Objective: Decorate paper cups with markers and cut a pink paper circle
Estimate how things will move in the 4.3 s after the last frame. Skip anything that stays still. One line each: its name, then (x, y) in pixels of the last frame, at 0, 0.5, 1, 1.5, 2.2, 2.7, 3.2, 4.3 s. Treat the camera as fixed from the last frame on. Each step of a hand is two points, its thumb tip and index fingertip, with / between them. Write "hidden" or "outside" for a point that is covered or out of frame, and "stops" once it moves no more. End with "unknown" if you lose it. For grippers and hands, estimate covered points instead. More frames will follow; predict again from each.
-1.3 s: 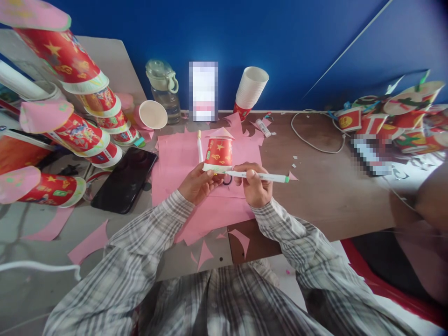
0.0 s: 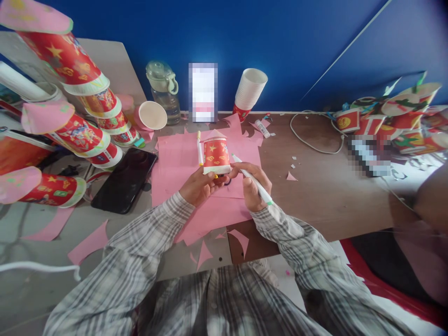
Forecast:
white marker with green end: (255, 183) (255, 181) (255, 178) (255, 176) stops
left hand: (217, 170)/(221, 167) (224, 177)/(218, 167) (224, 176)/(221, 168) (221, 173)/(220, 167) stops

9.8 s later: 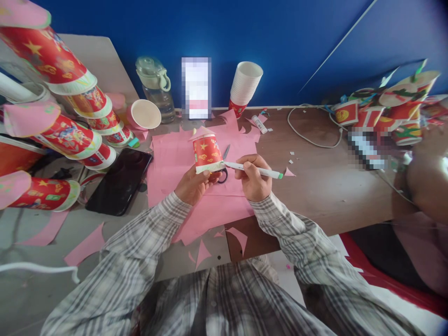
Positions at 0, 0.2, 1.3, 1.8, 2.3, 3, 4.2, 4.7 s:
red paper cup with pink cone top: (206, 151) (207, 151) (197, 146) (195, 147) (199, 147) (205, 151) (179, 141) (181, 143)
white marker with green end: (253, 170) (254, 170) (249, 174) (240, 187) (235, 187) (228, 188) (225, 170) (222, 176)
small yellow marker cap: hidden hidden (208, 169) (207, 169) (209, 170) hidden (216, 150) (217, 152)
left hand: (211, 169)/(213, 165) (211, 169)/(212, 166) (192, 161)/(209, 158) (193, 160)/(205, 159) (196, 165)/(208, 161) (205, 171)/(216, 159) (187, 158)/(188, 149) (187, 160)/(188, 155)
right hand: (242, 160)/(235, 165) (243, 160)/(236, 165) (235, 166)/(232, 154) (221, 178)/(209, 175) (214, 181)/(204, 179) (211, 182)/(205, 174) (218, 165)/(211, 156) (213, 147)/(201, 148)

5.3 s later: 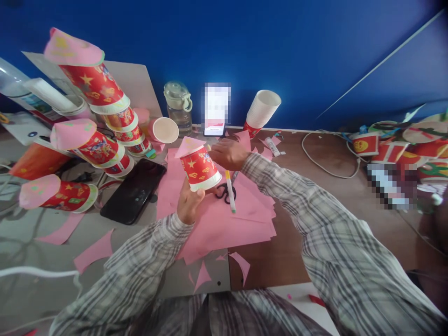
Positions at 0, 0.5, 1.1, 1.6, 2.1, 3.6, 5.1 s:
red paper cup with pink cone top: (199, 166) (212, 170) stops
white marker with yellow end: (209, 148) (260, 176) (261, 211) (258, 210) (257, 208) (261, 210) (260, 207)
left hand: (202, 188)/(204, 169) (215, 192)/(215, 179) (218, 191)/(216, 181) (220, 191)/(215, 181) stops
right hand: (209, 155)/(211, 161) (252, 180)/(253, 171) (244, 203)/(242, 197) (236, 201)/(235, 195) (236, 199)/(235, 195) (242, 199)/(238, 196) (241, 198)/(238, 193)

